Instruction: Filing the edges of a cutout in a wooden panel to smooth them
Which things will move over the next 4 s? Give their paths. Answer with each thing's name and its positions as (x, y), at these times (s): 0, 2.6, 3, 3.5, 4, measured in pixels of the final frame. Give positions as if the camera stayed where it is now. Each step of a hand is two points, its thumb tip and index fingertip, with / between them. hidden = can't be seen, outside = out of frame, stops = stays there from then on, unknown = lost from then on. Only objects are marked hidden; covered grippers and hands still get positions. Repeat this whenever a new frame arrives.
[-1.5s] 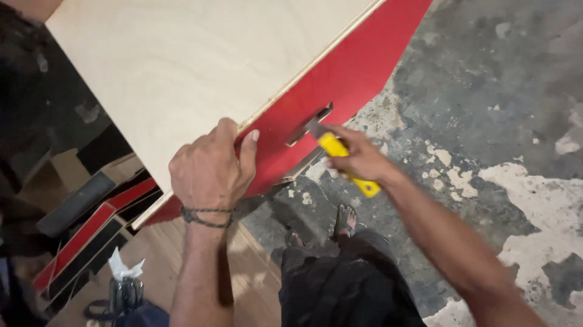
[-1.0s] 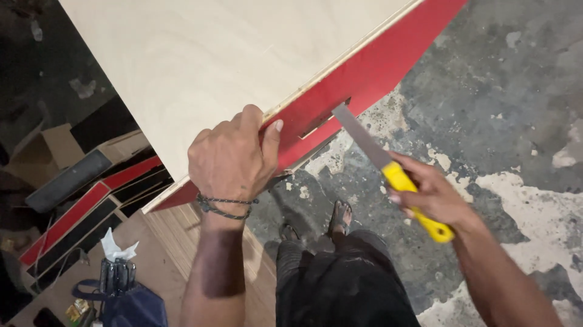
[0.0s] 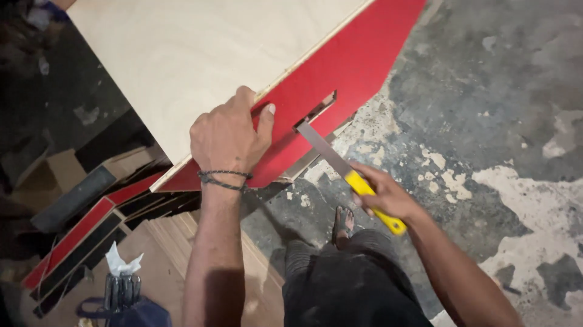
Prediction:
metal file with yellow handle: (346, 173) (502, 161) (536, 60) (511, 79) (466, 52)
left hand: (269, 110)/(249, 112) (380, 110)/(378, 109) (437, 36)/(425, 59) (338, 181)/(326, 182) outside
right hand: (356, 202)/(347, 162) (514, 176)/(508, 181) (542, 68)/(547, 77) (522, 79)/(525, 93) (489, 66)/(480, 74)

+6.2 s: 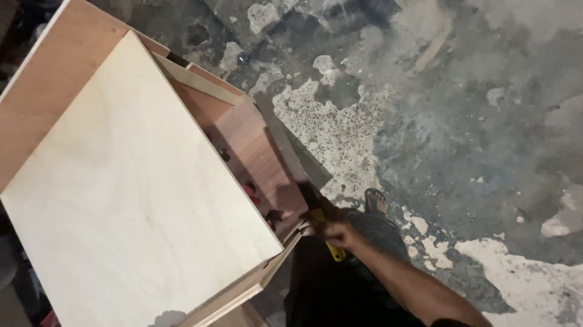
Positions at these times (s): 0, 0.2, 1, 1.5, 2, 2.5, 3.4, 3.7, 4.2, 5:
metal file with yellow handle: (301, 177) (292, 174) (223, 158) (143, 114) (236, 125) (214, 144) (182, 191) (177, 189) (182, 191) (183, 193)
plywood cabinet with red side panel: (150, 182) (146, 170) (94, 215) (42, 208) (91, 169) (116, 187) (83, 222) stops
right hand: (315, 238)/(319, 223) (289, 232)/(298, 204) (200, 225)/(213, 225) (142, 179)/(145, 156) (207, 209)/(227, 186) (266, 216)/(276, 206) (258, 224)/(263, 209) (257, 222)/(263, 206) (262, 223)/(268, 206) (274, 230)/(276, 209)

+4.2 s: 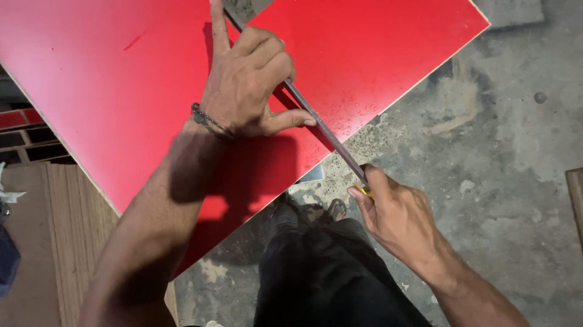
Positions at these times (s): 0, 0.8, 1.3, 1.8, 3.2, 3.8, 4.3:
metal file with yellow handle: (314, 120) (307, 122) (337, 107) (361, 102) (357, 95) (368, 95) (418, 64)
left hand: (317, 122)/(280, 80) (292, 97)/(277, 91) (336, 87)/(310, 66) (364, 81)/(342, 55) (372, 72)/(333, 56) (373, 75)/(343, 56) (354, 31)/(335, 8)
right hand: (355, 192)/(369, 181) (351, 203)/(365, 187) (374, 188)/(385, 170) (392, 178)/(400, 159) (391, 174)/(402, 156) (393, 170)/(409, 164) (502, 130)/(499, 109)

